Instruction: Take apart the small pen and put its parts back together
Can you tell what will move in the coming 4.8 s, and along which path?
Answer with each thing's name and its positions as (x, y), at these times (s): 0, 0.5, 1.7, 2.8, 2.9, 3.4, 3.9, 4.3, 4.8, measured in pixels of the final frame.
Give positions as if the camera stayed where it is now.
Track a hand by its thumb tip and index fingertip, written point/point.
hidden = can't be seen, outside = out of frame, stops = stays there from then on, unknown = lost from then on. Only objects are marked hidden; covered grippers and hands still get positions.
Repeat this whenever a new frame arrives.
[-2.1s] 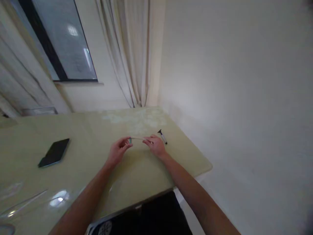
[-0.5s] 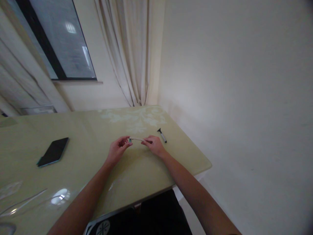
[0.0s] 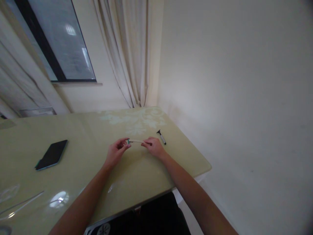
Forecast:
white toothbrush with dark bristles: (140, 142) (166, 126) (169, 133) (172, 138) stops
small green razor cartridge: (129, 142) (145, 146) (154, 139) (155, 139) (155, 139) (156, 138) (127, 147) (127, 148) (125, 145)
left hand: (131, 144)/(129, 139) (147, 150)/(145, 144) (156, 142)/(154, 138) (146, 146)/(145, 150) (143, 153)/(141, 156) (124, 142)/(125, 143) (126, 149)/(126, 142) (127, 152)/(128, 146) (126, 148)/(125, 144)
right hand: (141, 144)/(141, 144) (165, 129)/(163, 135) (172, 138)/(170, 136) (160, 136)/(157, 135) (160, 139)/(156, 135) (158, 141)/(156, 137) (126, 153)/(127, 146) (128, 153)/(128, 145) (160, 134)/(159, 131)

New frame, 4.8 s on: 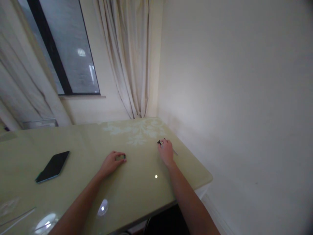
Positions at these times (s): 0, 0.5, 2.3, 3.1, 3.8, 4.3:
white toothbrush with dark bristles: (173, 148) (173, 148) (137, 150) (137, 153) stops
black and silver razor handle: (161, 145) (148, 150) (127, 156) stops
small green razor cartridge: (125, 157) (119, 156) stops
small dark razor cartridge: (158, 142) (144, 145) (126, 148) stops
left hand: (126, 159)/(125, 155) (120, 158)/(119, 154) (119, 157)/(117, 154) (129, 160)/(124, 167) (130, 160)/(124, 168) (108, 157)/(109, 164)
right hand: (160, 144)/(160, 142) (150, 153)/(148, 150) (137, 155)/(136, 150) (136, 156)/(138, 154) (137, 151)/(139, 152) (146, 147)/(147, 154)

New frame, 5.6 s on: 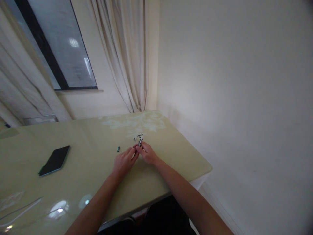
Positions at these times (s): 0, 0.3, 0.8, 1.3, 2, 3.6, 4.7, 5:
black and silver razor handle: (139, 144) (143, 144) (138, 151) (139, 150) (142, 143) hidden (145, 143) (147, 144)
small green razor cartridge: (118, 149) hidden hidden hidden hidden (119, 148) (137, 148) (139, 147)
small dark razor cartridge: (140, 135) (137, 136) (132, 149) (132, 150) (127, 148) (156, 139) stops
left hand: (137, 152)/(136, 153) (128, 145)/(127, 146) (134, 153)/(134, 145) (134, 154)/(134, 146) (130, 152)/(129, 144) (119, 151)/(118, 146) (138, 152)/(137, 145) (138, 150)/(137, 143)
right hand: (136, 146)/(135, 149) (139, 145)/(136, 146) (138, 148)/(139, 156) (137, 149)/(144, 155) (142, 140)/(142, 150) unknown

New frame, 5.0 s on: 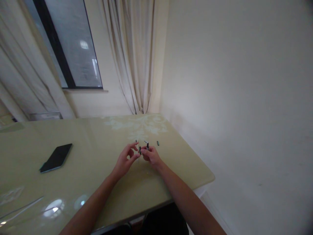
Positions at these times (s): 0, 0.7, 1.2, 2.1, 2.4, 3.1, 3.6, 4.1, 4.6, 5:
black and silver razor handle: (148, 147) (144, 155) (147, 149) (145, 151) (146, 150) (146, 149) (146, 149) (147, 150) (147, 152) (144, 158)
left hand: (139, 153)/(139, 145) (137, 151)/(137, 160) (136, 152)/(136, 146) (139, 158)/(139, 149) (139, 158)/(139, 149) (140, 157)/(139, 149) (140, 158)/(140, 149) (139, 156)/(140, 148) (139, 156)/(138, 145) (136, 151)/(141, 152)
right hand: (141, 150)/(140, 152) (139, 158)/(137, 155) (140, 149)/(141, 149) (137, 154)/(139, 156) (138, 153)/(139, 155) (139, 153)/(139, 155) (140, 153)/(139, 155) (139, 153)/(140, 154) (141, 154)/(140, 152) (138, 157)/(137, 152)

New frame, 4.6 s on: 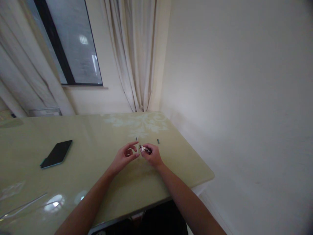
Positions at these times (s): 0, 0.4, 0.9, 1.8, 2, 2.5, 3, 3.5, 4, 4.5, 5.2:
black and silver razor handle: (147, 150) (145, 156) (145, 154) (150, 147) (148, 151) (144, 157) (147, 150) (143, 150) stops
small green razor cartridge: (140, 148) (138, 150) (137, 146) (140, 148) (139, 149) (137, 153) (135, 146) stops
left hand: (139, 153)/(139, 143) (137, 148)/(141, 150) (137, 149)/(136, 142) (140, 153)/(138, 142) (134, 145)/(138, 150) (137, 150)/(139, 157) (135, 150)/(137, 143) (135, 151)/(137, 142) stops
right hand: (141, 152)/(140, 150) (139, 155)/(138, 150) (140, 151)/(139, 146) (141, 148)/(139, 150) (139, 152)/(139, 152) (137, 156)/(137, 153) (141, 151)/(140, 149) (143, 148)/(142, 156) (142, 148)/(143, 157) (142, 148)/(142, 157) (141, 148)/(139, 158)

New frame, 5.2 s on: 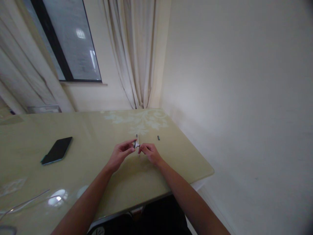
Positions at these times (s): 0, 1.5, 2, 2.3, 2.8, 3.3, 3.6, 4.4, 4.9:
right hand: (141, 145)/(139, 154) (141, 146)/(138, 152) (140, 147)/(139, 150) (139, 147)/(138, 149) (139, 147)/(138, 148) (140, 147)/(138, 149) (139, 148)/(137, 149) (137, 149)/(137, 147) (138, 149)/(137, 145)

